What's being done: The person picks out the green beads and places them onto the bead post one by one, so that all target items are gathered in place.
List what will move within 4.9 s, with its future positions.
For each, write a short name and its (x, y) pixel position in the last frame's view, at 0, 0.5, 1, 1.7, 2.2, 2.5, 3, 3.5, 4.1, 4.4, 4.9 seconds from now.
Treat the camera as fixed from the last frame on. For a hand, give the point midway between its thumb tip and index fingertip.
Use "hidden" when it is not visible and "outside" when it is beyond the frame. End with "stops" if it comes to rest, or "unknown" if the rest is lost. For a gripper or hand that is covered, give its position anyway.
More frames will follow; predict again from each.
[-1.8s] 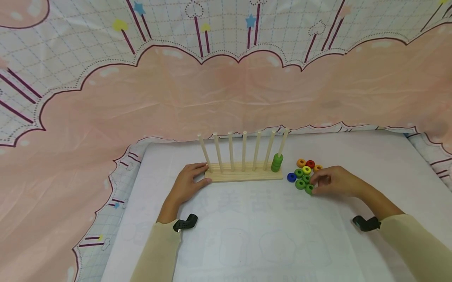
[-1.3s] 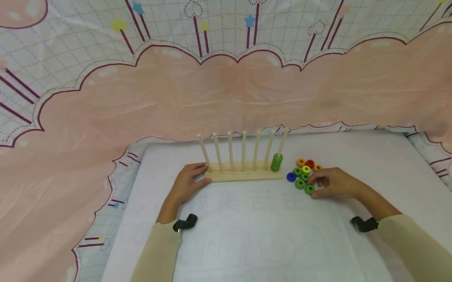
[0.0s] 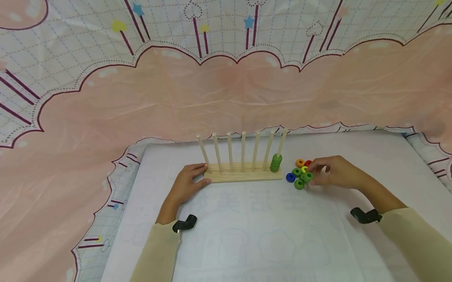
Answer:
green wooden bead: (309, 176) (303, 166) (298, 150) (291, 128) (285, 128) (285, 131) (285, 133) (284, 133) (278, 155) stops
right hand: (303, 178) (299, 167) (293, 152) (285, 128) (280, 129) (279, 132) (279, 133) (279, 132) (278, 132) (279, 133) (284, 140)

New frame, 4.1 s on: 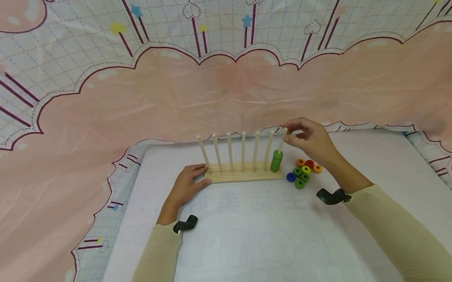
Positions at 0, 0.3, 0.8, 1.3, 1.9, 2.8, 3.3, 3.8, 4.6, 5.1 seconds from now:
green wooden bead: (305, 179) (305, 179) (305, 179) (305, 179) (305, 179) (305, 179) (307, 182) (307, 182) (308, 173) (307, 163)
right hand: (278, 131) (279, 132) (284, 139) (293, 150) (300, 165) (301, 179) (302, 184) (301, 183) (303, 175) (302, 166)

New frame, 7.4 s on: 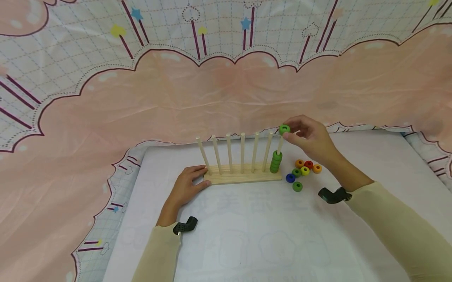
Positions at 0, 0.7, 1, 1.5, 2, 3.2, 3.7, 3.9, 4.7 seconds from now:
green wooden bead: (284, 129) (284, 133) (284, 133) (279, 150) stops
green wooden bead: (297, 173) (297, 173) (297, 173) (297, 173) (297, 173) (297, 173) (297, 170) (297, 170) (300, 162)
right hand: (278, 129) (278, 132) (278, 132) (279, 132) (287, 139) (293, 169) (292, 172) (291, 172) (295, 164)

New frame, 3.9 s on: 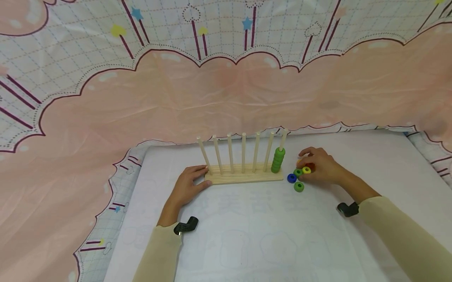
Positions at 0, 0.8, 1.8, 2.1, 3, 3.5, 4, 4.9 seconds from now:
green wooden bead: (298, 172) (301, 164) (301, 146) (301, 139) (288, 126) (285, 130) (284, 134) (281, 146)
right hand: (293, 174) (297, 166) (297, 148) (295, 139) (282, 127) (280, 131) stops

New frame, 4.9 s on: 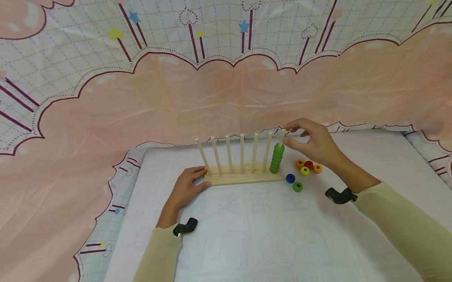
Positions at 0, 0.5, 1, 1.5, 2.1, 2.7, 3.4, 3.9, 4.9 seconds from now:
green wooden bead: (297, 187) (297, 187) (297, 187) (297, 187) (298, 186) (299, 183) (301, 161) (297, 143) (283, 134)
right hand: (278, 135) (287, 148) (293, 176) (293, 187) (293, 188) (295, 184) (297, 163) (293, 144) (277, 133)

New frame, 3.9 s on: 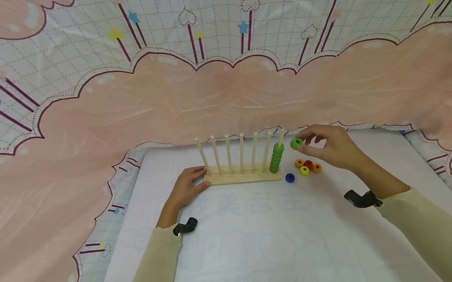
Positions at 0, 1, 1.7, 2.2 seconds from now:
green wooden bead: (297, 143) (282, 134) (281, 139) (279, 142)
right hand: (292, 144) (276, 133) (276, 139) (277, 138)

